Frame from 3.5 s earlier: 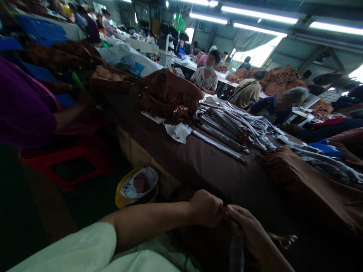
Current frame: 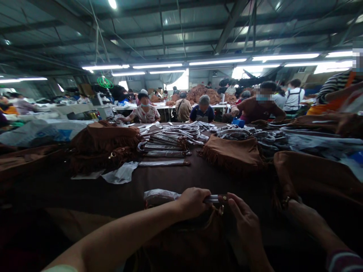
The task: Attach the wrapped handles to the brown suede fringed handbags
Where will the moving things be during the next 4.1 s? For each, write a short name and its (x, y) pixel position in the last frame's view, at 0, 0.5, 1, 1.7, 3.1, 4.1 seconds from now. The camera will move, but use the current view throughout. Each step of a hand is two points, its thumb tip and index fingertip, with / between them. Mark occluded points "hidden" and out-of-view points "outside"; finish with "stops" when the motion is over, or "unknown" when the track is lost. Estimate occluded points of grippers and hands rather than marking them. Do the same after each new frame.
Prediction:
brown suede fringed handbag: (186, 243) (186, 244) (184, 243) (182, 244) (180, 251) (180, 250)
white-wrapped bag handle: (179, 197) (175, 192) (173, 195) (172, 196) (170, 202) (169, 205)
left hand: (211, 204)/(209, 201) (221, 200)/(217, 200) (221, 206)/(214, 206) (213, 208)/(209, 206) (216, 200)/(212, 205) (214, 204)/(209, 207)
right hand: (231, 201)/(228, 196) (225, 206)/(224, 197) (215, 211)/(215, 204) (208, 210)/(210, 202) stops

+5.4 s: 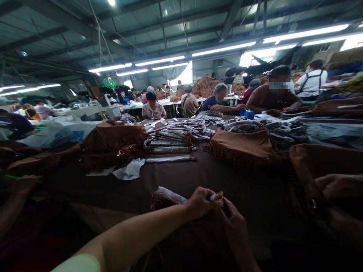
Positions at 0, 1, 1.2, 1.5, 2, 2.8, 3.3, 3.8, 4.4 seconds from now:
white-wrapped bag handle: (181, 199) (179, 208) stops
left hand: (223, 205)/(220, 206) (220, 200)/(219, 203) (220, 200)/(219, 204) (219, 203)/(218, 204) (218, 203)/(218, 206) (219, 199)/(216, 205) (216, 204)/(216, 205) stops
right hand: (217, 205)/(219, 197) (216, 209)/(217, 199) (217, 207)/(216, 199) (217, 205)/(217, 199) (217, 204)/(216, 200) (216, 210)/(217, 201) (216, 207)/(217, 201) (217, 206)/(216, 201) (218, 214)/(220, 200)

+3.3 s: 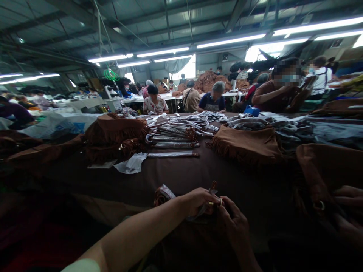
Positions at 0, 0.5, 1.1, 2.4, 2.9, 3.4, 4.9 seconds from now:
white-wrapped bag handle: (180, 202) (181, 203) (180, 203) (182, 203) (179, 201) (177, 197) (179, 192)
left hand: (220, 202)/(220, 202) (221, 202)/(220, 203) (221, 204)/(221, 207) (226, 197)/(222, 204) (221, 196)/(221, 205) (222, 191)/(219, 205) (219, 205)/(210, 204)

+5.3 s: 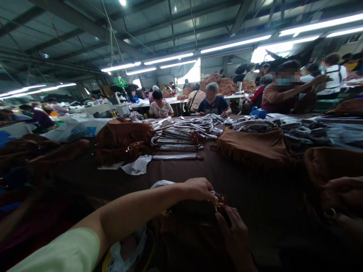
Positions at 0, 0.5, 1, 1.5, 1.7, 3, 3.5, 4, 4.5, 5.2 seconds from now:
brown suede fringed handbag: (192, 238) (191, 240) (192, 241) (196, 241) (193, 232) (194, 248) (193, 247) (193, 247) (192, 246) (187, 247)
white-wrapped bag handle: (178, 187) (178, 186) (177, 182) (178, 182) (175, 182) (175, 181) (175, 180) (177, 179) (174, 180) (164, 187)
left hand: (219, 202)/(211, 199) (214, 201)/(214, 200) (220, 200)/(211, 197) (216, 203)/(212, 201) (215, 201)/(214, 201) (217, 205)/(213, 204) (215, 209)/(209, 205) (212, 210)/(207, 208) (212, 218)/(208, 214) (211, 220)/(202, 214)
right hand: (218, 213)/(218, 206) (218, 213)/(217, 206) (217, 214)/(216, 207) (218, 215)/(217, 208) (218, 214)/(216, 209) (217, 218)/(215, 211) (216, 221)/(214, 211) (215, 222)/(213, 212) (218, 222)/(214, 213) (211, 221)/(212, 222)

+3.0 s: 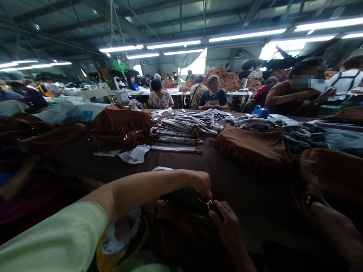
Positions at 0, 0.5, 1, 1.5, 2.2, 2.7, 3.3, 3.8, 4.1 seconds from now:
brown suede fringed handbag: (187, 236) (186, 234) (186, 234) (185, 234) (180, 234) (180, 234) (180, 236) (183, 243) (184, 240)
white-wrapped bag handle: (173, 172) (173, 171) (175, 171) (172, 171) (162, 177) (160, 176) (159, 174) (161, 184) (159, 184)
left hand: (212, 198)/(208, 197) (210, 201)/(204, 197) (207, 202)/(203, 200) (207, 210)/(203, 206) (206, 211)/(197, 206) (203, 221)/(201, 216) (202, 228)/(200, 221) (202, 221)/(199, 219) (216, 223)/(208, 224)
right hand: (211, 210)/(210, 203) (209, 212)/(209, 203) (209, 213)/(207, 204) (212, 213)/(209, 205) (205, 213)/(206, 213) (203, 218)/(205, 216) (201, 220)/(205, 218) (201, 217)/(201, 222) (208, 222)/(211, 217)

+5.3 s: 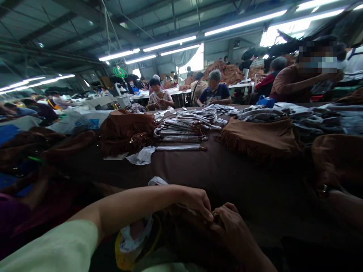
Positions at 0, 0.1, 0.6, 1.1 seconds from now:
brown suede fringed handbag: (190, 238) (189, 238) (197, 247) (194, 236)
white-wrapped bag handle: (163, 184) (161, 184) (159, 199) (181, 193)
left hand: (214, 225)/(207, 222) (213, 223)/(202, 216) (221, 223)/(218, 219) (217, 227)/(208, 216)
right hand: (211, 224)/(214, 222) (209, 221)/(212, 220) (215, 218)/(219, 218) (217, 218)/(218, 218)

